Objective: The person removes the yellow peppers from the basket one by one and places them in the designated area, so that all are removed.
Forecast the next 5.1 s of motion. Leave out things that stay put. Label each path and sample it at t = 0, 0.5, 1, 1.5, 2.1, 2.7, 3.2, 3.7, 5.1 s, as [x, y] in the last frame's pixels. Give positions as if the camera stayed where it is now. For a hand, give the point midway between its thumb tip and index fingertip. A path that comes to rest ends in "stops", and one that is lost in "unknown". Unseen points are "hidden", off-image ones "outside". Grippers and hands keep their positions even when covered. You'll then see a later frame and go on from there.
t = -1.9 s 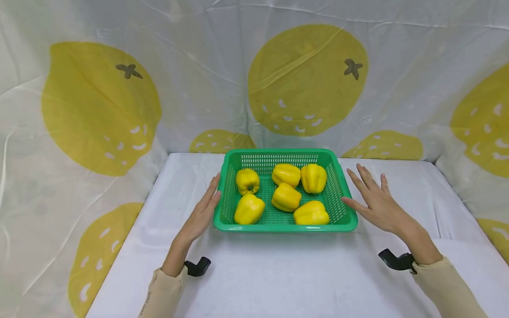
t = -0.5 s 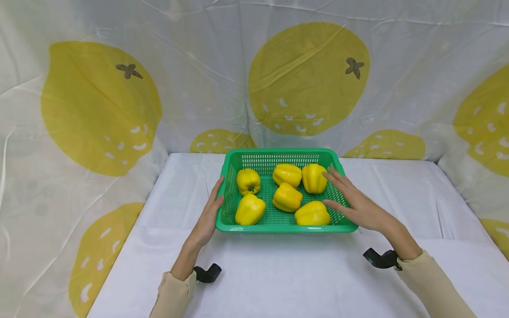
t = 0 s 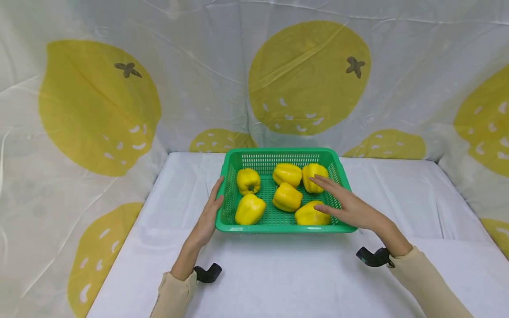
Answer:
right hand: [309, 193] [306, 200] [304, 203] [302, 202] [302, 206] [299, 210] [298, 211] [298, 210] [302, 201]

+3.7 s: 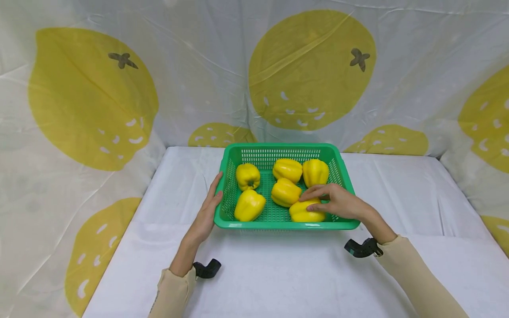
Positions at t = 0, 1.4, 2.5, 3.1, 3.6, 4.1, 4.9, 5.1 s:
yellow bell pepper: [308, 211] [306, 204] [333, 190] [359, 183] [385, 184] [385, 194] [384, 200] [384, 200]
right hand: [298, 207] [302, 198] [332, 187] [360, 180] [385, 179] [382, 189] [378, 194] [377, 193]

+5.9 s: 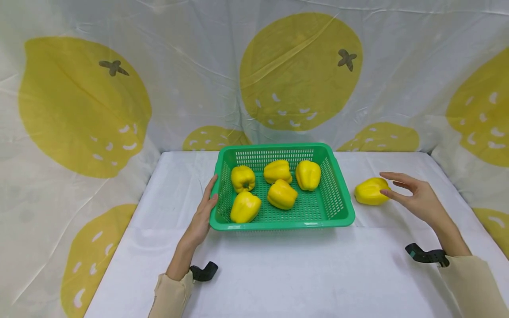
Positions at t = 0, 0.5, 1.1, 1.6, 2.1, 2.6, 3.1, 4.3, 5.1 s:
yellow bell pepper: [372, 192] [372, 192] [374, 191] [374, 190] [374, 190] [372, 190] [373, 190] [374, 191] [376, 182]
right hand: [378, 183] [378, 185] [372, 186] [367, 185] [367, 187] [364, 188] [369, 191] [370, 182] [371, 175]

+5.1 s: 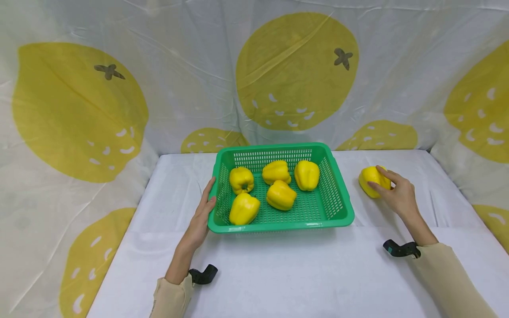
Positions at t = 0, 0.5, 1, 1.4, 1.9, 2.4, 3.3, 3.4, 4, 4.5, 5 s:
right hand: [370, 174] [371, 166] [368, 164] [369, 164] [372, 156] [352, 151] [310, 169] [306, 170] [290, 178] [283, 183] [279, 185]

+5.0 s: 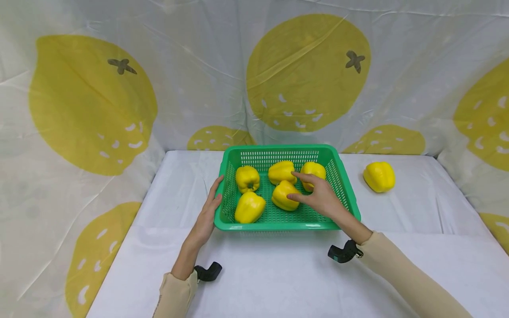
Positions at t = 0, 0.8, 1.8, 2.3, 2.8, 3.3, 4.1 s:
right hand: [285, 185] [280, 191] stops

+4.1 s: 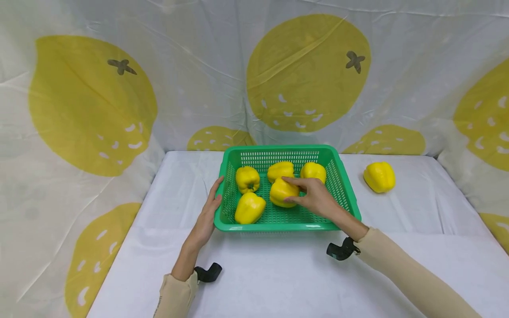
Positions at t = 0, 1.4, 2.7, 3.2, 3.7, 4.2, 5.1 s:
yellow bell pepper: [285, 193] [341, 173] [413, 165] [417, 166] [416, 170] [412, 173] [407, 176]
right hand: [278, 191] [341, 169] [415, 159] [420, 161] [417, 163] [413, 167] [408, 168]

